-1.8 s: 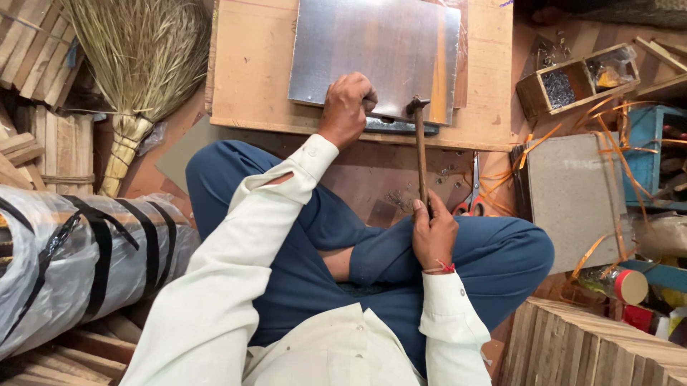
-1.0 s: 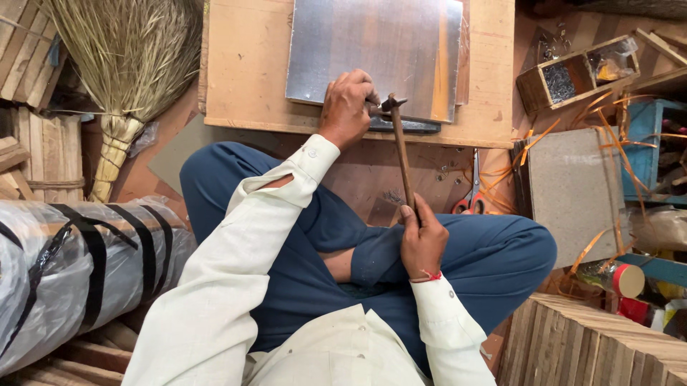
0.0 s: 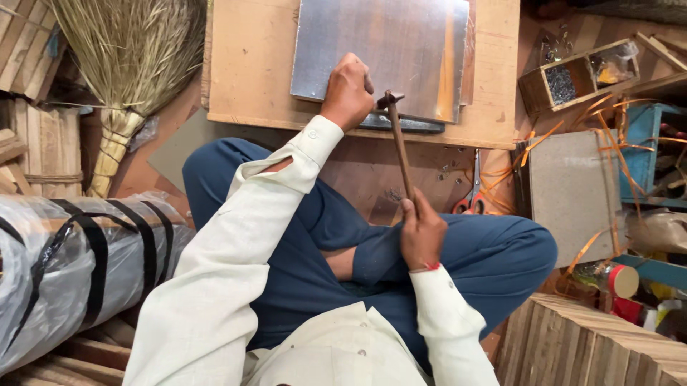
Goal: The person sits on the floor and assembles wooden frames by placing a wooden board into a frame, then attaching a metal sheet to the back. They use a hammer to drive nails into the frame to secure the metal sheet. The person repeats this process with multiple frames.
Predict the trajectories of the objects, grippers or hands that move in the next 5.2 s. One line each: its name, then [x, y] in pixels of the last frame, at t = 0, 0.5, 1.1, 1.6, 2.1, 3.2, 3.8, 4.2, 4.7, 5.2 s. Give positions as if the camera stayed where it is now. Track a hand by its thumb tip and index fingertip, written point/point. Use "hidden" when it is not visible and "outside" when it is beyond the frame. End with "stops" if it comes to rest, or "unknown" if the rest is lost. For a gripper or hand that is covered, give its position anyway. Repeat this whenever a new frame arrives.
wooden-handled hammer: [403, 159] [421, 156] [364, 237] [378, 246] stops
wooden board covered with shiny sheet: [380, 54] [381, 58] [380, 43] [430, 109] [374, 133] [387, 52] [373, 48] [364, 70] [355, 73] [361, 53]
left hand: [361, 89]/[365, 91] [364, 88]/[366, 90] [305, 75]/[292, 71] [372, 169]/[371, 168] [281, 59]/[286, 59] [302, 88]/[294, 85] [284, 80]/[278, 77] [285, 82]/[277, 74] [383, 196]/[391, 191] [383, 189]/[389, 184]
right hand: [412, 204]/[420, 187] [419, 203]/[428, 188] [367, 245]/[362, 237] [414, 176]/[407, 170] [475, 166]/[465, 147] [451, 126]/[464, 116] [443, 117]/[451, 107] [436, 116]/[442, 112] [432, 117]/[438, 115] [429, 114]/[434, 115]

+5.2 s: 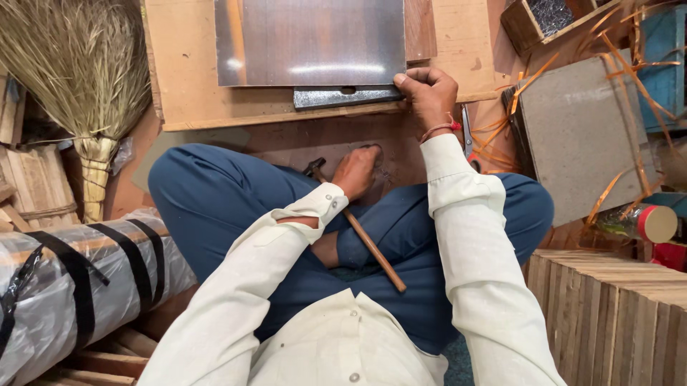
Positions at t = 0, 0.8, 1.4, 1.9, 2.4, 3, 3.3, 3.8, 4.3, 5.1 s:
wooden-handled hammer: [356, 226] [356, 226] [356, 226] [385, 214] [416, 144] [411, 143] [425, 130] [432, 126] [450, 159] [456, 155]
wooden board covered with shiny sheet: [311, 27] [309, 12] [307, 16] [304, 16] [301, 15] [300, 15] [302, 19] [302, 20] [305, 25] [332, 27]
left hand: [371, 166]/[375, 160] [370, 134]/[380, 132] [380, 73]/[385, 74] [383, 72]/[388, 74] [385, 75]/[389, 76] [382, 74]/[391, 75] [371, 64]/[376, 66] [373, 65]/[378, 67] [380, 84]/[392, 74] [391, 161]/[395, 161]
right hand: [399, 76]/[405, 76] [399, 75]/[404, 76] [375, 150]/[377, 143] [377, 229]/[381, 207] [410, 191]/[415, 175] [412, 187]/[420, 172] [413, 188]/[423, 171] [421, 186]/[433, 169] [440, 190]/[434, 174] [445, 191]/[432, 174]

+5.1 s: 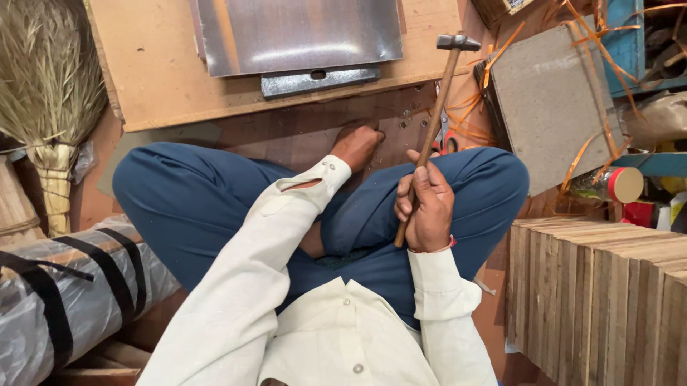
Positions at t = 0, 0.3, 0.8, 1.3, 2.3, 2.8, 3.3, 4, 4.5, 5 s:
wooden-handled hammer: [433, 131] [433, 129] [427, 129] [411, 134] [370, 118] [368, 116] [386, 114] [384, 109] [351, 125] [392, 115]
wooden board covered with shiny sheet: [298, 17] [298, 17] [298, 17] outside outside outside [275, 3] [279, 4] [274, 7] [267, 12]
left hand: [370, 144]/[373, 144] [376, 144]/[377, 143] [309, 75]/[317, 73] [314, 50]/[316, 51] [318, 56]/[323, 57] [315, 55]/[318, 58] [303, 59]/[308, 63] [296, 49]/[295, 48] [297, 47]/[294, 46] [269, 78]/[252, 43]
right hand: [424, 169]/[411, 154] [423, 168]/[410, 152] [417, 164]/[409, 148] [399, 169]/[397, 152] [377, 165]/[379, 151] [378, 166]/[382, 145] [385, 167]/[391, 150] [385, 169]/[390, 146] [369, 171]/[371, 151] [392, 159]/[389, 156]

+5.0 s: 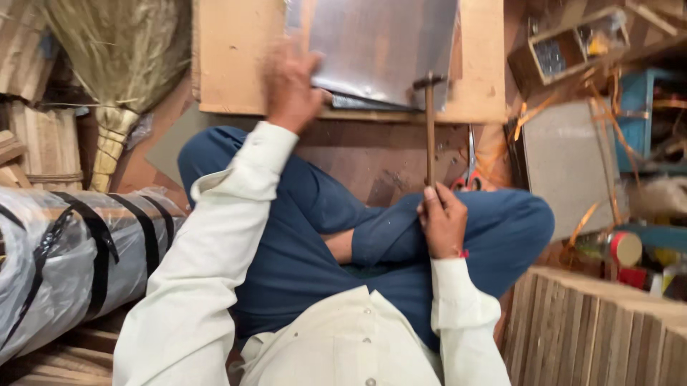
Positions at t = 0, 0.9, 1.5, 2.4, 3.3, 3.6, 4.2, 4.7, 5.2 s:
wooden-handled hammer: [430, 150] [465, 164] [459, 163] [399, 150] [395, 151] [385, 146] [387, 146] [392, 137] [418, 136]
wooden board covered with shiny sheet: [374, 41] [431, 59] [431, 59] [431, 59] [412, 41] stops
left hand: [329, 96]/[325, 63] [369, 163]/[375, 158] [396, 176]/[397, 177] [336, 107]/[351, 100] [347, 88]/[351, 85] [348, 90]/[348, 85] [339, 74]/[333, 67] [343, 72]/[334, 72] [344, 71]/[338, 70]
right hand: [426, 188]/[422, 186] [448, 206]/[445, 189] [442, 204]/[437, 189] [404, 191]/[409, 177] [400, 191]/[404, 175] [395, 191]/[399, 171] [396, 190]/[399, 176] [412, 184]/[415, 168] [413, 185]/[417, 167]

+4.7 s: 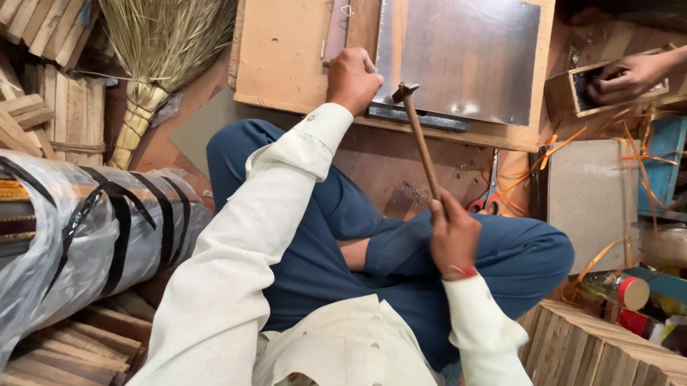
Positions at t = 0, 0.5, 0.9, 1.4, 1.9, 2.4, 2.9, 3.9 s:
wooden-handled hammer: [423, 152] [451, 156] [432, 165] [393, 246] stops
small metal hanger clip: hidden hidden hidden hidden hidden hidden [474, 147] [457, 144]
left hand: [379, 77]/[370, 76] [380, 76]/[374, 74] [377, 74]/[370, 61] [403, 74]/[371, 49] [403, 80]/[374, 56] [404, 78]/[378, 61] [404, 87]/[399, 73] [454, 144]/[457, 143]
right hand: [436, 202]/[441, 186] [437, 203]/[444, 186] [426, 219]/[422, 218] [394, 242]/[393, 239] [461, 168]/[459, 165] [446, 177]/[449, 168] [481, 151]/[477, 143] [459, 147]/[466, 137]

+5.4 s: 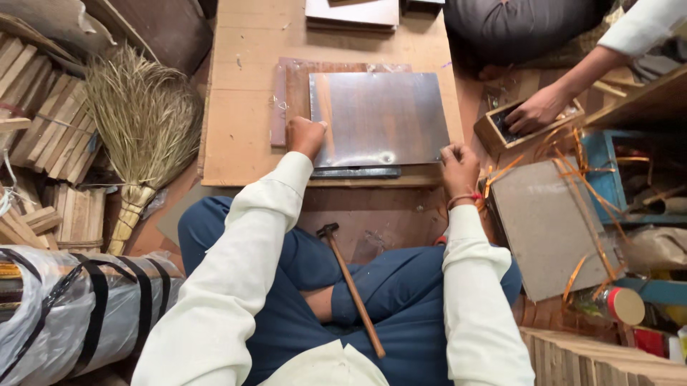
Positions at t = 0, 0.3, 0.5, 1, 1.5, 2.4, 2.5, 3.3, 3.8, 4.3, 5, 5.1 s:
wooden board covered with shiny sheet: [378, 120] [382, 120] [365, 104] [336, 124] [336, 124] [342, 130] stops
left hand: [323, 124]/[316, 134] [327, 114]/[321, 125] [318, 121]/[320, 127] [349, 190]/[348, 181] [352, 191]/[351, 184] [352, 196]/[353, 194] [349, 197]/[354, 194] [342, 191]/[353, 190] stops
right hand: [446, 142]/[450, 145] [459, 140]/[459, 143] [484, 145]/[482, 149] [373, 202]/[370, 202] [372, 191]/[368, 191] [370, 194]/[366, 195] [370, 196]/[365, 197] [367, 191]/[364, 195] stops

